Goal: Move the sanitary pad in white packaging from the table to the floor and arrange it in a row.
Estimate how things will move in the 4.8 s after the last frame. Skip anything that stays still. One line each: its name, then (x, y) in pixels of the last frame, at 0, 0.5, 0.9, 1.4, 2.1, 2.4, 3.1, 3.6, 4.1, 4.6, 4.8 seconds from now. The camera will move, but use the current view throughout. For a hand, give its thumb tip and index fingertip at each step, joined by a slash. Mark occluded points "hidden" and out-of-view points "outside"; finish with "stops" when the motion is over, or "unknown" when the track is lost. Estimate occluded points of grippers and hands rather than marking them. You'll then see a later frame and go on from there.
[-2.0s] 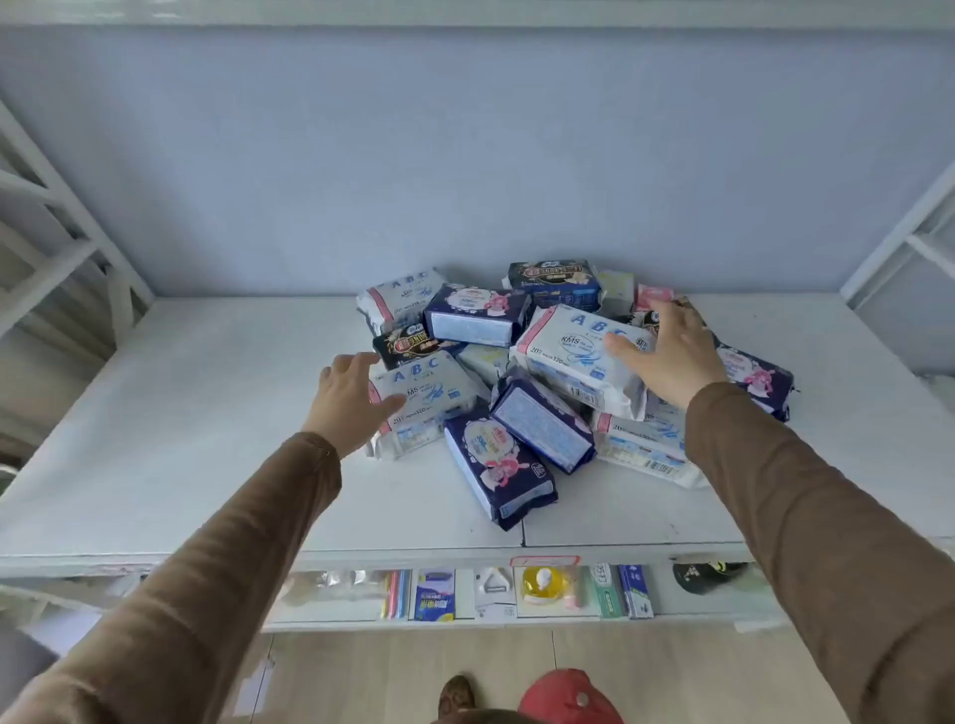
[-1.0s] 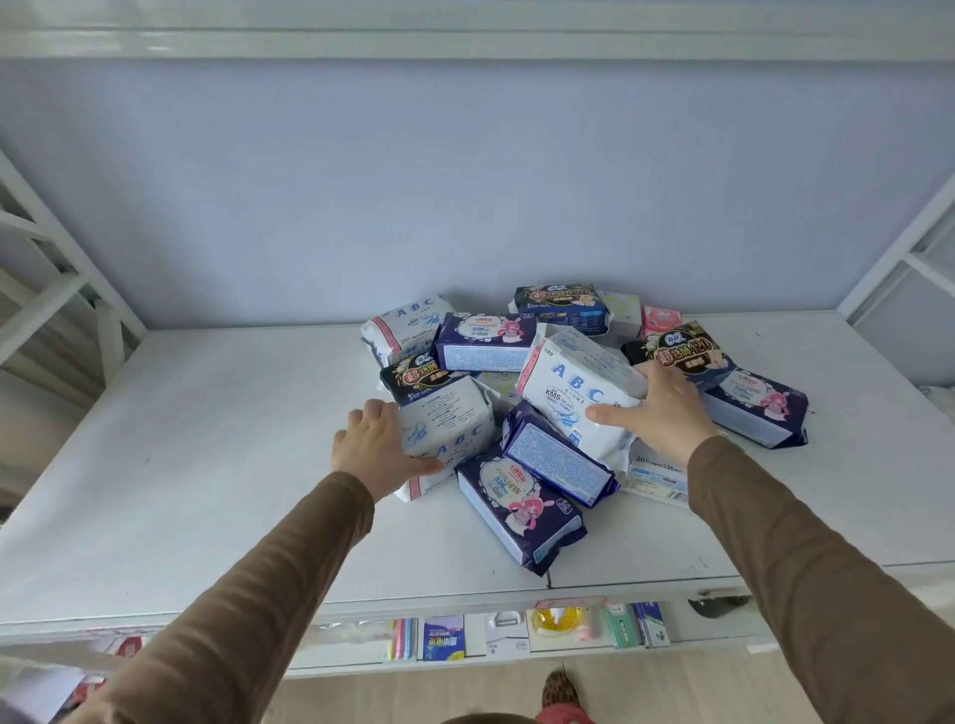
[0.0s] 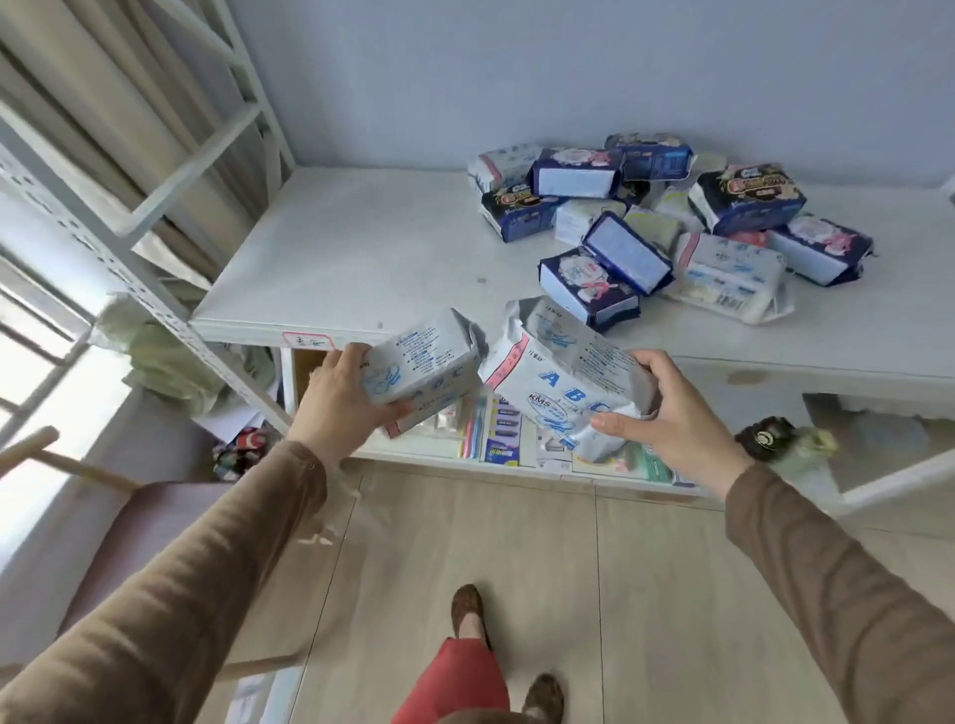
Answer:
white ABC sanitary pad pack: (422, 369) (306, 476) (326, 514) (399, 507) (434, 494) (429, 493) (442, 490) stops
white ABC sanitary pad pack: (567, 376) (415, 518) (381, 567) (417, 554) (427, 531) (428, 521) (438, 523) stops
left hand: (413, 407)/(371, 357) (301, 506)/(286, 457) (320, 537)/(316, 498) (389, 524)/(385, 495) (417, 506)/(424, 476) (398, 503)/(410, 477) (381, 547)/(391, 519) (382, 514)/(395, 472) (520, 436)/(527, 385) (606, 297)/(598, 251) (596, 244)/(585, 206)
right hand: (592, 424)/(612, 365) (433, 559)/(447, 492) (391, 595)/(403, 550) (432, 572)/(433, 541) (448, 543)/(443, 518) (448, 535)/(445, 511) (434, 555)/(442, 533) (439, 539)/(458, 502) (591, 458)/(624, 414) (736, 324)/(760, 289) (743, 278)/(767, 252)

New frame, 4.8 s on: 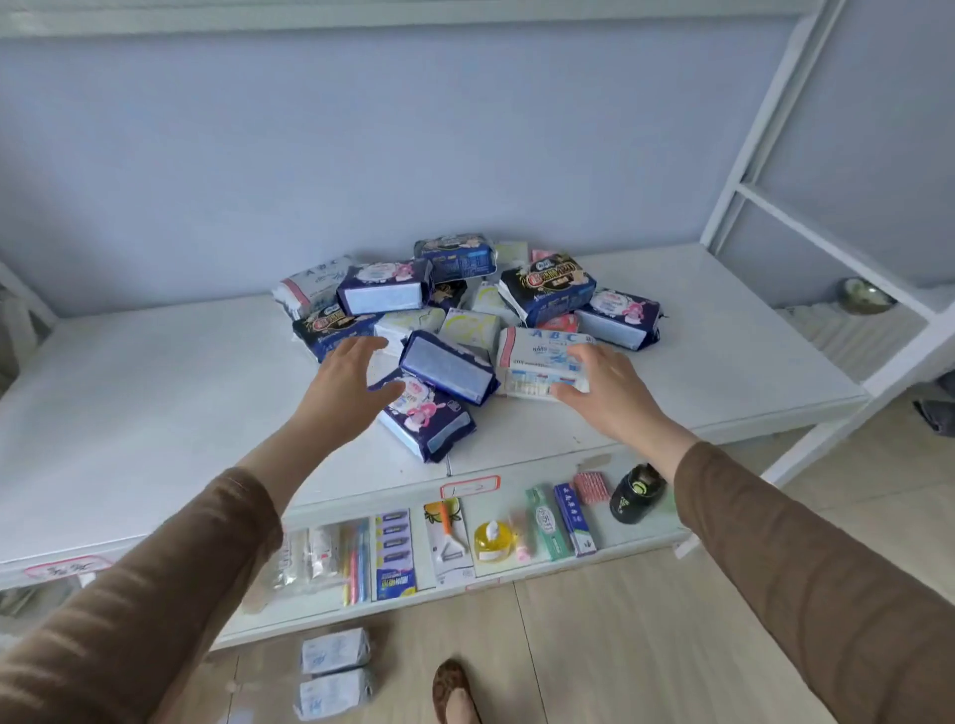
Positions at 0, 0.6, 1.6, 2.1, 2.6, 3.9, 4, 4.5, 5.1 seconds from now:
white ABC sanitary pad pack: (312, 285) (312, 285) (308, 281) (311, 285) (313, 280) (231, 614) (212, 665) outside outside
white ABC sanitary pad pack: (540, 361) (545, 367) (501, 355) (498, 354) (506, 356) (464, 623) (433, 679) outside outside
left hand: (402, 380)/(383, 339) (372, 328)/(357, 304) (284, 273)/(249, 275) (313, 290)/(277, 286) (309, 300)/(270, 279) (208, 694)/(155, 617) outside/(145, 662) outside outside
right hand: (554, 383)/(570, 350) (543, 381)/(558, 332) (516, 381)/(525, 326) (510, 381)/(518, 324) (527, 388)/(534, 317) (500, 663)/(493, 555) (474, 721)/(461, 609) outside outside

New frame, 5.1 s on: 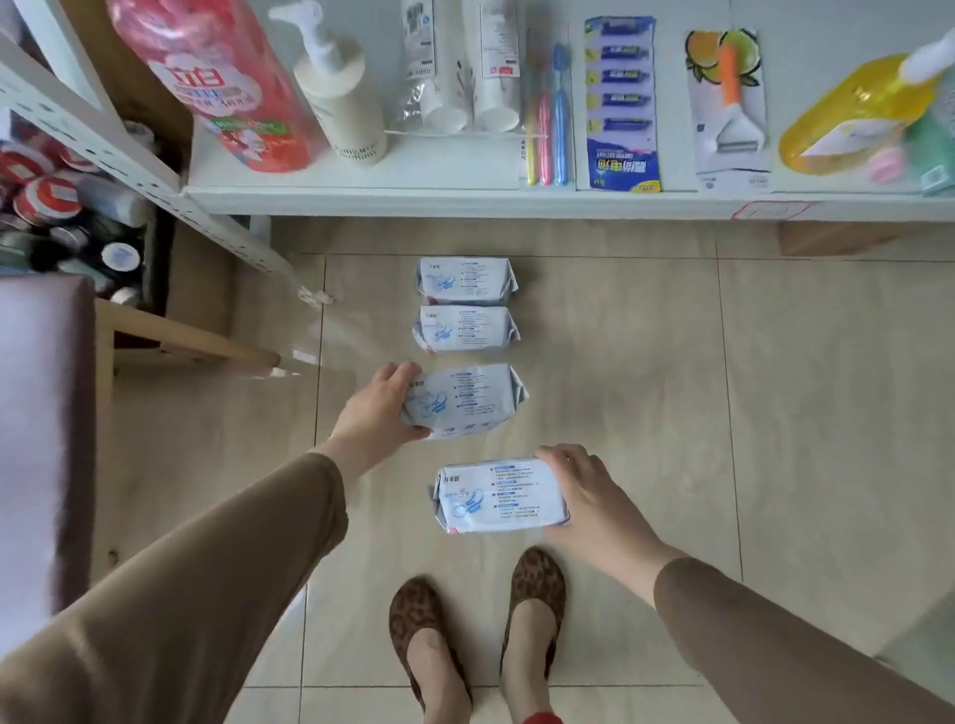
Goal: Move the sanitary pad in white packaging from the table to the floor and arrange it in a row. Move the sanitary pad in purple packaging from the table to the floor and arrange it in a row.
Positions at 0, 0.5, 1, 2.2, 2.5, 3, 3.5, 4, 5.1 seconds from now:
white ABC sanitary pad pack: (464, 400) (473, 372) (468, 358) stops
white ABC sanitary pad pack: (498, 496) (468, 448) (461, 411) (472, 410) stops
left hand: (428, 437)/(420, 376) (440, 396)/(435, 347) (398, 390)/(414, 342) unknown
right hand: (551, 522)/(537, 456) (512, 468)/(498, 420) (501, 432)/(499, 391) unknown

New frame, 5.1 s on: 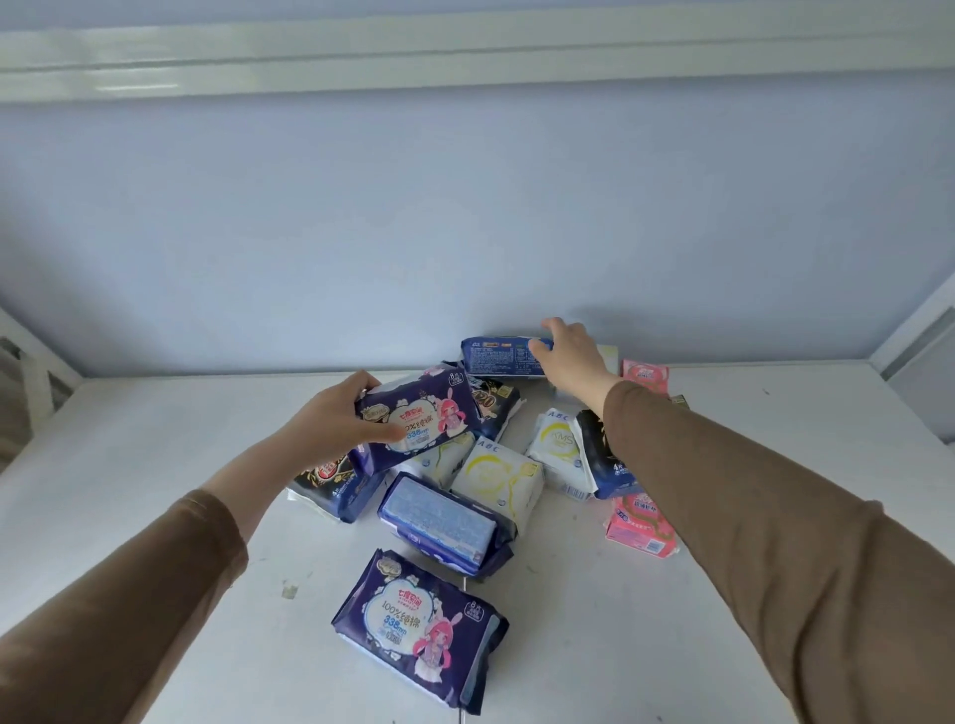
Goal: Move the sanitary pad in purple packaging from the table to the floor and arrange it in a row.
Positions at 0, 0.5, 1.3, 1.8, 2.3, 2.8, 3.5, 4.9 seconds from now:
purple sanitary pad pack: (418, 417) (416, 417) (424, 423) (444, 447) (513, 470) (539, 596) outside outside
purple sanitary pad pack: (418, 627) (418, 627) (418, 627) (418, 627) (420, 645) (404, 700) outside outside
left hand: (403, 436)/(383, 407) (405, 436)/(384, 407) (404, 443)/(393, 404) (403, 469)/(383, 409) (397, 650)/(421, 551) (369, 723)/(367, 655) outside outside
right hand: (532, 341)/(545, 328) (511, 357)/(527, 377) (447, 383)/(459, 372) (463, 473)/(479, 413) (532, 491)/(551, 441) (569, 642)/(586, 570) outside outside

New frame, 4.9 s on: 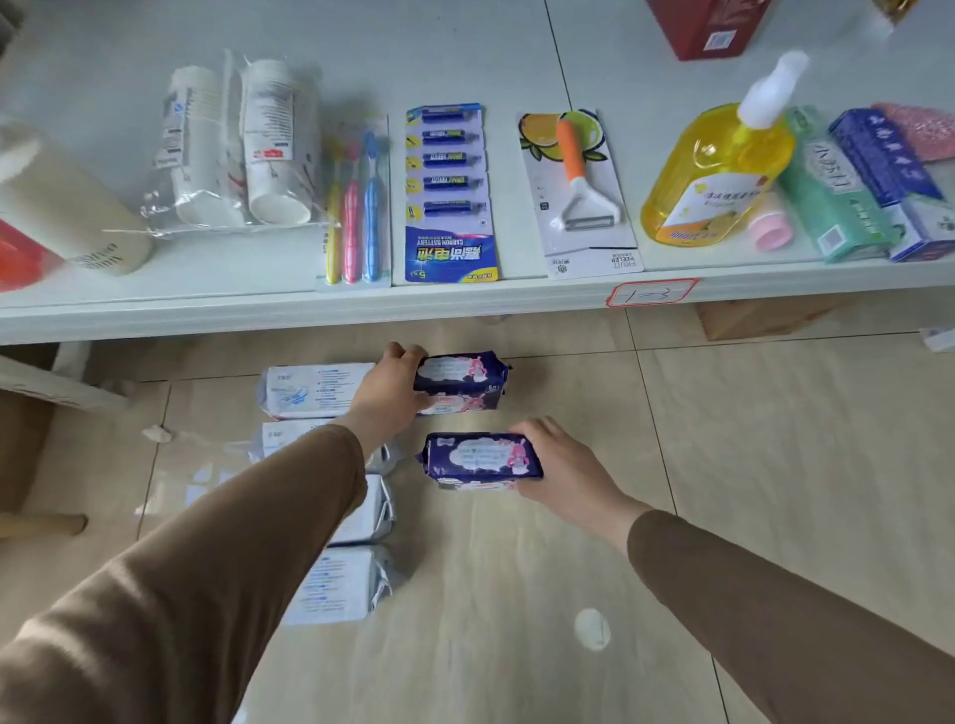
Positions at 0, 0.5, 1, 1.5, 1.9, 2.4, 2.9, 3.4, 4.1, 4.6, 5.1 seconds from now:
purple sanitary pad pack: (480, 458) (449, 435) (459, 426) stops
left hand: (430, 399)/(422, 360) (406, 384)/(413, 346) (398, 427)/(414, 394) unknown
right hand: (520, 481)/(511, 441) (490, 456)/(479, 420) (516, 462)/(521, 411) unknown

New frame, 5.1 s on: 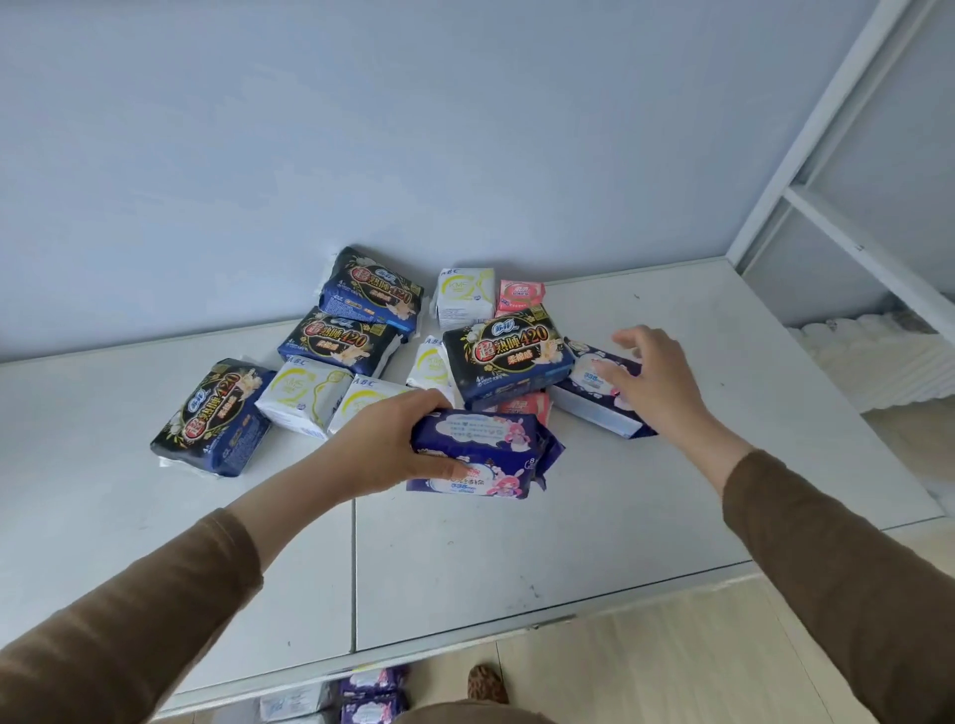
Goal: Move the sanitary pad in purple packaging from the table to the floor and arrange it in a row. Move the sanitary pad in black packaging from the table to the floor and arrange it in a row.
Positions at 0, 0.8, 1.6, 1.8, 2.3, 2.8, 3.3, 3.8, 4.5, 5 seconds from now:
purple sanitary pad pack: (480, 454) (428, 654) outside outside outside outside outside stops
purple sanitary pad pack: (603, 391) (617, 533) outside outside outside outside stops
left hand: (469, 468)/(455, 419) outside/(386, 625) outside outside outside outside outside outside outside/(326, 679) (330, 492)/(322, 446)
right hand: (596, 365)/(610, 339) (619, 578)/(652, 546) outside outside outside outside outside outside (453, 709)/(444, 660) (516, 393)/(539, 347)

